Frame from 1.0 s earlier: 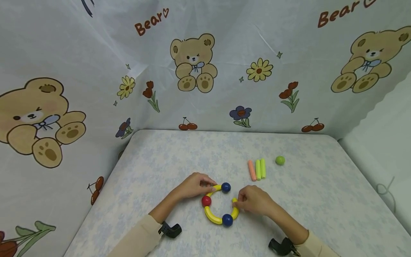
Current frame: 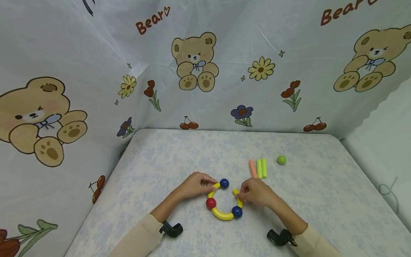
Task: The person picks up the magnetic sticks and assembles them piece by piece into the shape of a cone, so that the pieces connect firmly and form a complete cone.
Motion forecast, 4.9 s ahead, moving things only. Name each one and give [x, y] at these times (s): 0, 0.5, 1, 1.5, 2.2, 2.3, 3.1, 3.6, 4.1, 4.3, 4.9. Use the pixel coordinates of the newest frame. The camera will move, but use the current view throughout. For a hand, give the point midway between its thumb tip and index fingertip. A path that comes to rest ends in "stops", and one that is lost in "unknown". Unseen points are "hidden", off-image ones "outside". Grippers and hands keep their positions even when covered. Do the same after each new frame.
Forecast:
lime green magnetic stick: [265, 168] [265, 168] [265, 168] [265, 168] [265, 168] [265, 168] [264, 168] [265, 167] [268, 167] [269, 166] [251, 167]
right hand: [242, 199] [242, 196] [241, 195] [240, 194] [257, 174] [262, 170] [271, 171] [269, 171] [273, 173] [273, 172] [254, 171]

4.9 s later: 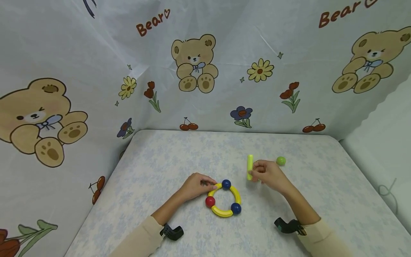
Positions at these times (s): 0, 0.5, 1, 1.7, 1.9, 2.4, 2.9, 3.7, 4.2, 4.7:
lime green magnetic stick: [250, 167] [236, 171] [229, 172] [228, 173] [228, 173] [231, 175] [232, 175] [239, 181] [240, 190] [238, 196]
left hand: [220, 187] [220, 187] [220, 187] [219, 187] [219, 188] [220, 184] [211, 188] [215, 185] [220, 180] [226, 179]
right hand: [253, 171] [238, 177] [231, 177] [235, 184] [237, 189] [238, 194] [235, 185] [239, 191] [241, 200] [241, 205]

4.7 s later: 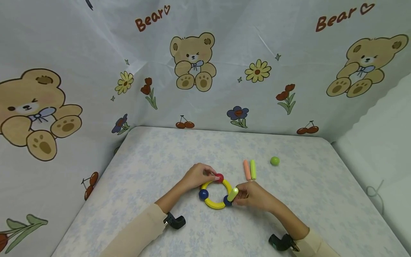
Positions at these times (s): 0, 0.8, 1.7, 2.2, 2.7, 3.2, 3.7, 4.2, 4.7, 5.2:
lime green magnetic stick: [253, 169] [253, 169] [252, 170] [252, 171] [249, 165] [238, 164] [230, 168] [224, 167] stops
left hand: [221, 178] [209, 181] [210, 182] stops
right hand: [236, 203] [254, 173] [257, 173] [257, 176] [252, 168] [241, 168] [233, 172] [226, 171] [229, 176] [233, 188]

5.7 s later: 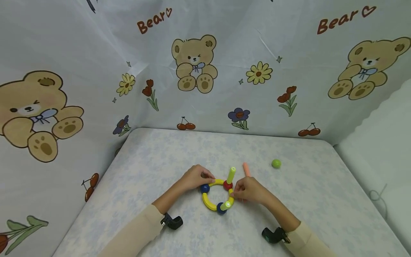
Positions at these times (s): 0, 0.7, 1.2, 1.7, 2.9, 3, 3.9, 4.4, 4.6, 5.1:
lime green magnetic stick: [225, 206] [222, 206] [222, 206] [217, 206] [202, 198] stops
lime green magnetic stick: [231, 175] [232, 177] [232, 177] [236, 181] [235, 193] stops
left hand: [218, 182] [201, 186] [205, 197] [207, 194] [212, 186] stops
right hand: [236, 197] [238, 187] [233, 187] [236, 192] [236, 202] [236, 202] [243, 198] [250, 177] stops

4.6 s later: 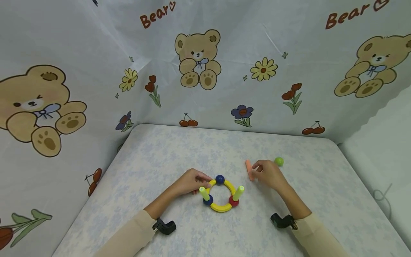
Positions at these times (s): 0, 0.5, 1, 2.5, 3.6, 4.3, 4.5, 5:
salmon pink magnetic stick: [249, 170] [249, 170] [241, 169] [227, 169] [224, 170] stops
right hand: [254, 172] [253, 174] [245, 172] [230, 173] [228, 172] [246, 160] [252, 156] [270, 149]

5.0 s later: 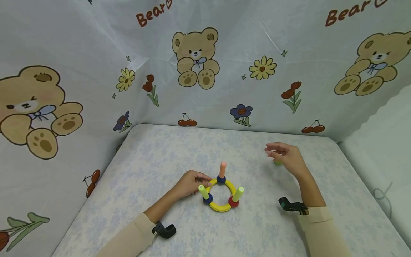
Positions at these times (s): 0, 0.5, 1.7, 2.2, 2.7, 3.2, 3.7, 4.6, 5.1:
green magnetic ball: [278, 163] [278, 163] [278, 161] [271, 158] [255, 156] [240, 159] [229, 158] [225, 160] [225, 160]
left hand: [215, 183] [215, 183] [214, 183] [215, 183] [215, 183] [215, 183] [215, 183] [207, 183] [207, 195]
right hand: [269, 149] [282, 149] [281, 161] [275, 158] [258, 156] [244, 159] [234, 159] [229, 160] [230, 160]

